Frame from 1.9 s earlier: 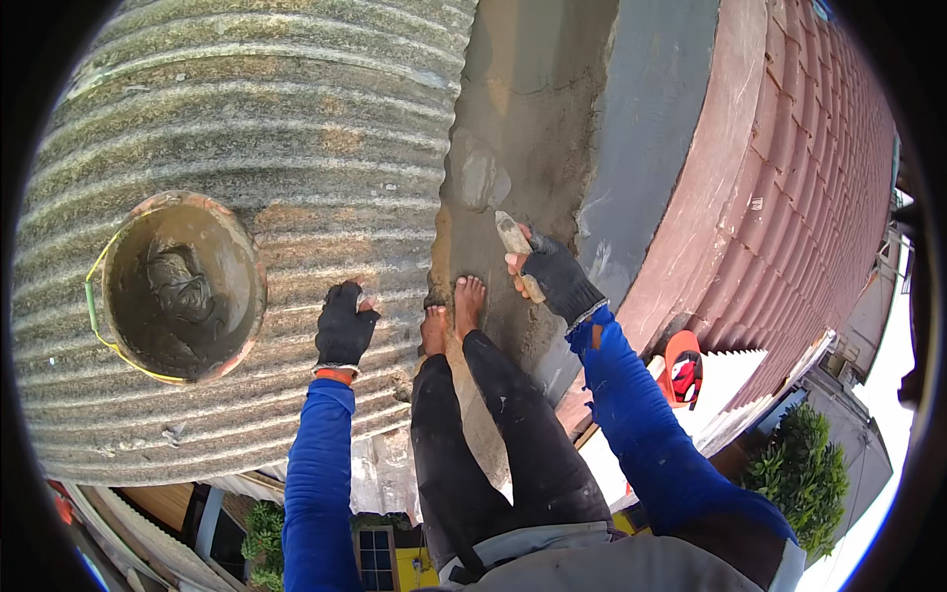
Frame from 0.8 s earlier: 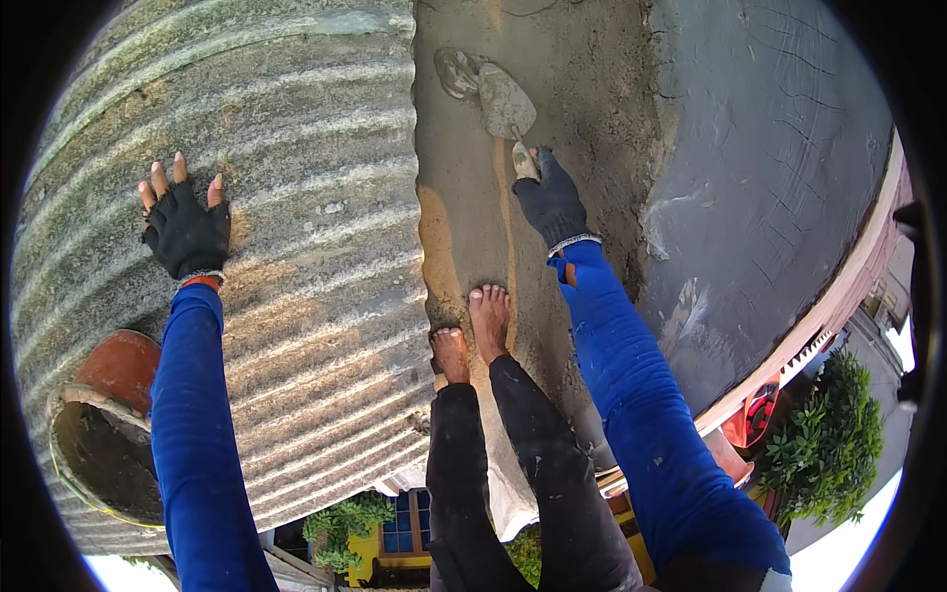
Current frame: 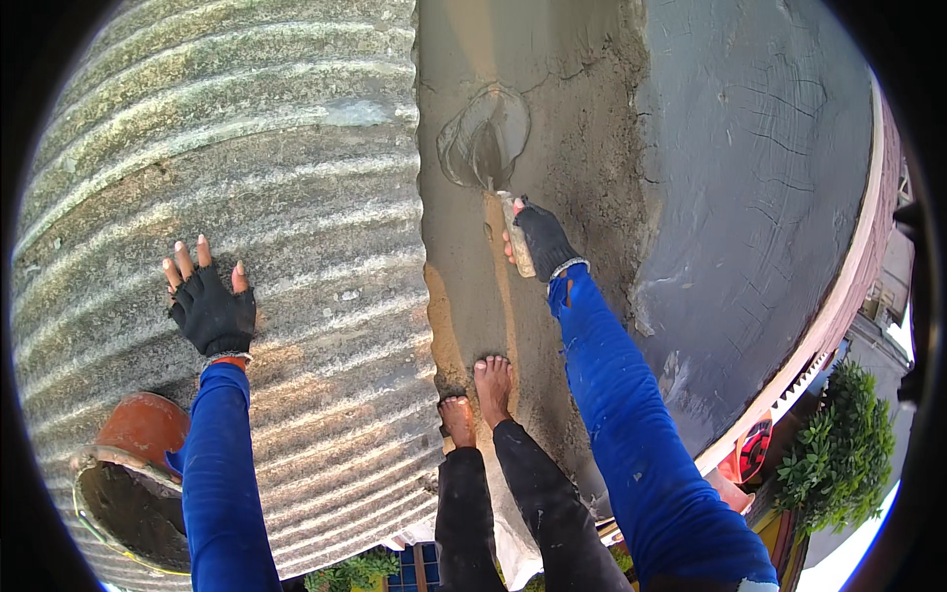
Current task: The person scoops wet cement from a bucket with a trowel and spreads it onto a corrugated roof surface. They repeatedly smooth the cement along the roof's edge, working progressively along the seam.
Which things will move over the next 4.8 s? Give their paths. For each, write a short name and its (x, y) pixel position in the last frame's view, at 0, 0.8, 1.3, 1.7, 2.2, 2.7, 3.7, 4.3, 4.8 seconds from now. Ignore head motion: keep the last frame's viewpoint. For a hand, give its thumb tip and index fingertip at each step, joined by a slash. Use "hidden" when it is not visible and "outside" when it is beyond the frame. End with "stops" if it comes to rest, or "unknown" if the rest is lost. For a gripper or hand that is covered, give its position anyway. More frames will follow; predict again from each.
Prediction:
metal trowel with wooden handle: (496, 181) (487, 132) (493, 126) (503, 111) (459, 131) (455, 177) (463, 125) (491, 221) (534, 190)
right hand: (517, 201)/(507, 214) (496, 149)/(490, 158) (510, 144)/(504, 154) (521, 118)/(518, 135) (474, 141)/(479, 152) (471, 198)/(478, 191) (476, 138)/(488, 149) (494, 272)/(505, 250) (521, 231)/(533, 224)

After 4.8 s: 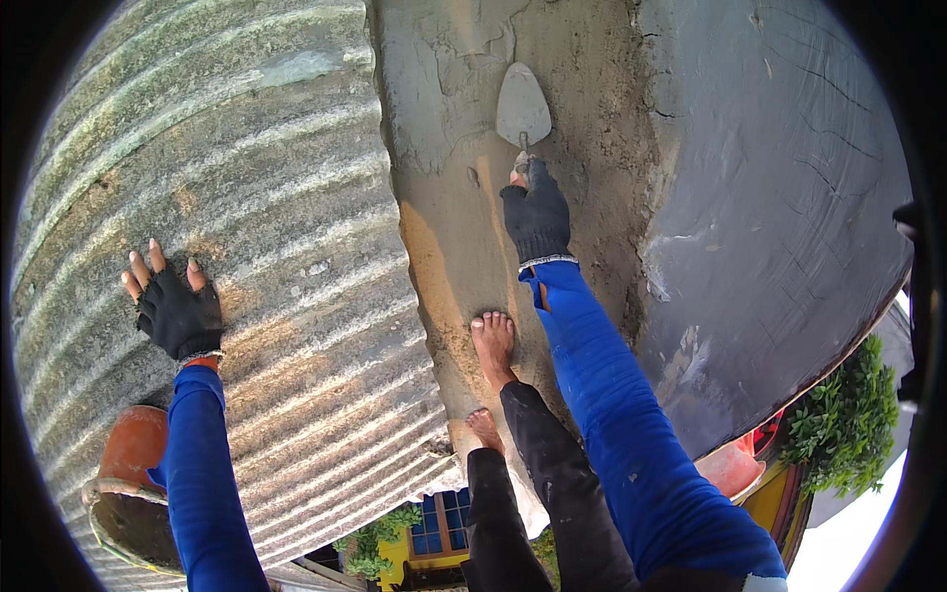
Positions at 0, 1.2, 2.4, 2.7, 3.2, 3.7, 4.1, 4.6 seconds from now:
metal trowel with wooden handle: (524, 127) (512, 91) (495, 110) (505, 174) (509, 237) (514, 158) (495, 133) (512, 97)
right hand: (511, 175)/(525, 166) (502, 117)/(510, 120) (465, 135)/(479, 134) (482, 212)/(489, 207) (503, 282)/(513, 273) (507, 200)/(521, 188) (491, 161)/(507, 152) (513, 118)/(509, 120)

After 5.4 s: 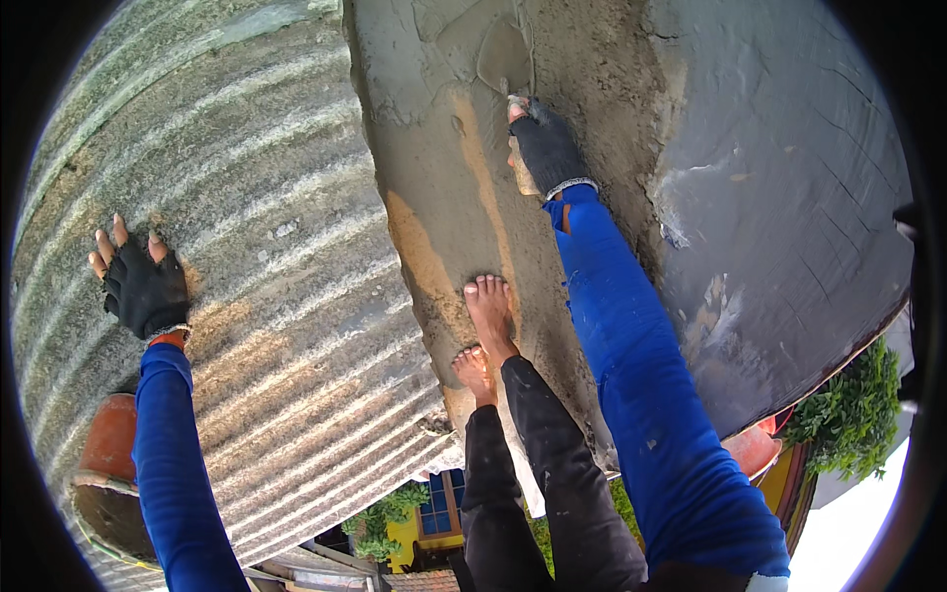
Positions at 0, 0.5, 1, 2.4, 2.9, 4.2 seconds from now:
metal trowel with wooden handle: (507, 81) (448, 151) (498, 26) (479, 40) (432, 70) (478, 141)
right hand: (514, 108)/(511, 110) (465, 186)/(469, 170) (510, 40)/(505, 52) (501, 67)/(495, 67) (457, 79)/(466, 65) (484, 182)/(492, 170)

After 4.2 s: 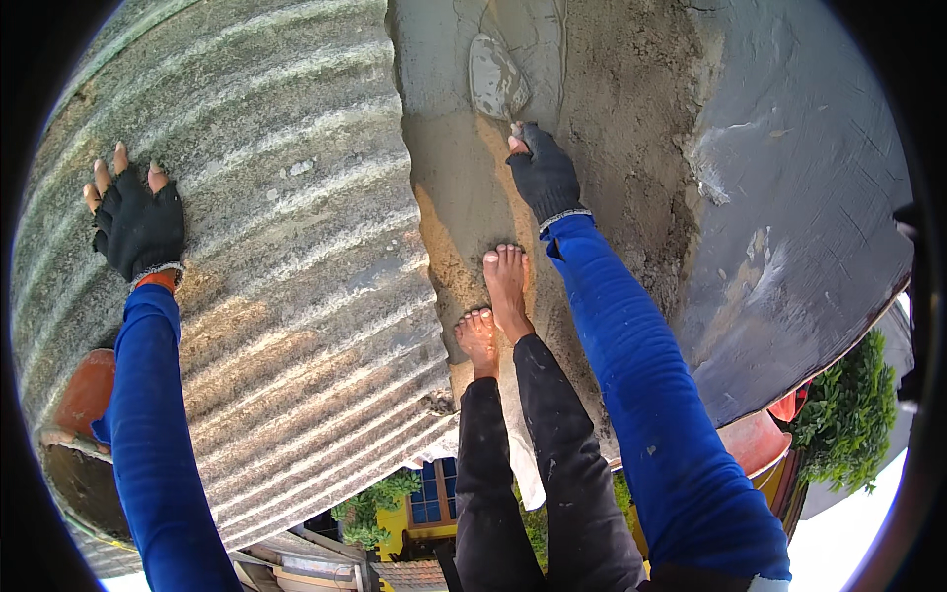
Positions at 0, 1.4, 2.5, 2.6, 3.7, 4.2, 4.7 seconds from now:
metal trowel with wooden handle: (505, 104) (540, 108) (507, 86) (489, 106) outside (500, 23) outside
right hand: (510, 144)/(517, 134) (529, 145)/(545, 142) (506, 111)/(514, 111) (494, 138)/(499, 138) outside/(534, 1) (510, 46)/(511, 50) (526, 5)/(523, 16)

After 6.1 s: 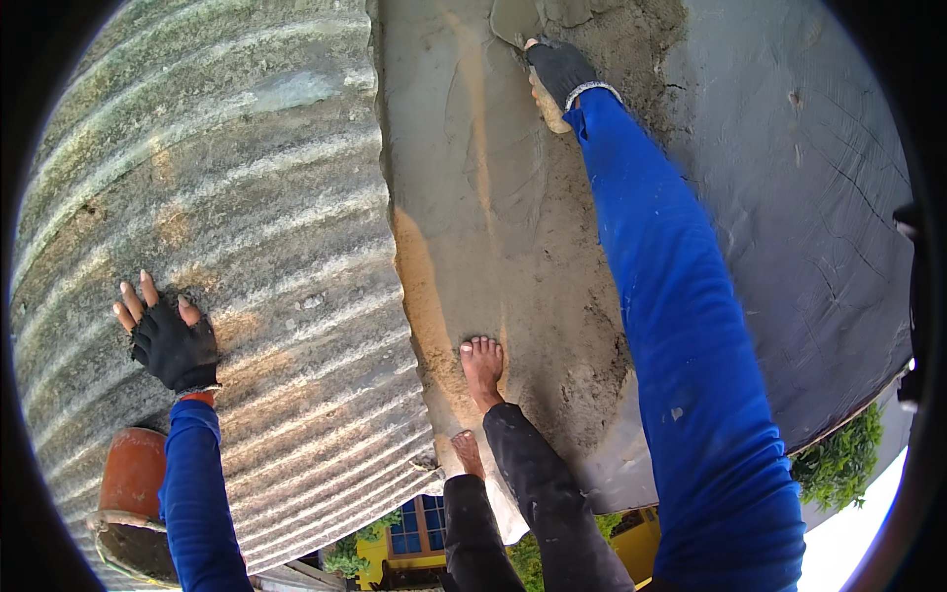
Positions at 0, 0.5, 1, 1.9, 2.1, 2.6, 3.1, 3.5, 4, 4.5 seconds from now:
metal trowel with wooden handle: (521, 37) (456, 133) (498, 64) (521, 70) (514, 68) (527, 72) (494, 99) (466, 103) (478, 54) (447, 57)
right hand: (525, 43)/(529, 67) (484, 138)/(485, 137) (504, 75)/(508, 92) (521, 92)/(519, 94) (513, 90)/(515, 94) (531, 95)/(523, 109) (508, 119)/(503, 132) (485, 116)/(488, 118) (492, 62)/(503, 84) (465, 67)/(487, 85)

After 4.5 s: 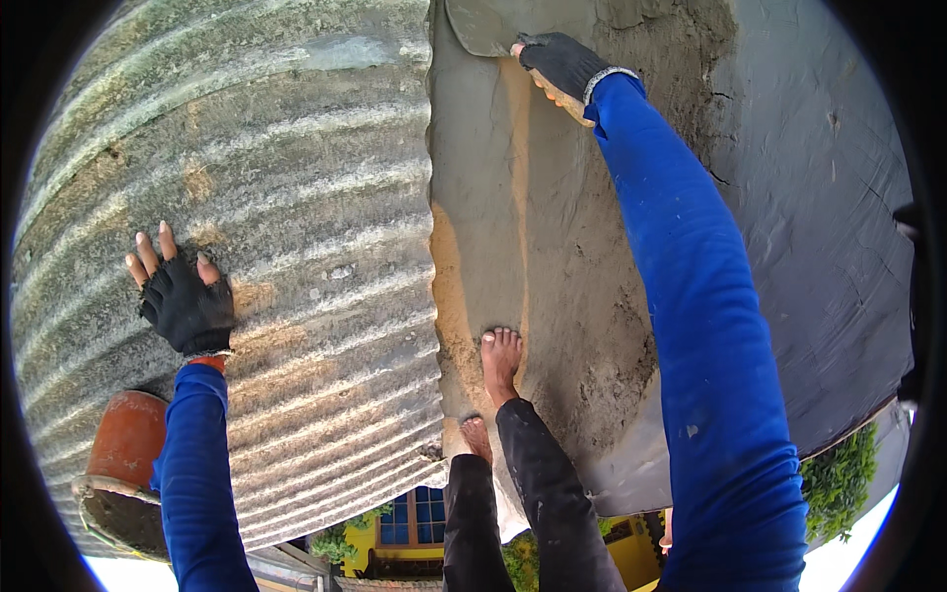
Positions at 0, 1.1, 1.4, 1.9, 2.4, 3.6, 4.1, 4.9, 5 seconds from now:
metal trowel with wooden handle: (499, 43) (497, 236) (550, 145) (489, 249) (522, 320) (110, 499) (194, 519) (228, 521) (234, 521)
left hand: (197, 253)/(165, 219) (194, 245)/(165, 214) (191, 239)/(162, 208) (189, 224)/(158, 197) (275, 397)/(251, 380) (273, 399)/(243, 377) (266, 400)/(238, 377) (257, 409)/(231, 390) (257, 409)/(230, 390)
right hand: (517, 55)/(536, 75) (523, 253)/(524, 244) (556, 168)/(551, 171) (497, 279)/(504, 262) (525, 351)/(540, 330) (107, 512)/(96, 505) (212, 530)/(180, 521) (284, 550)/(251, 522) (297, 548)/(267, 518)

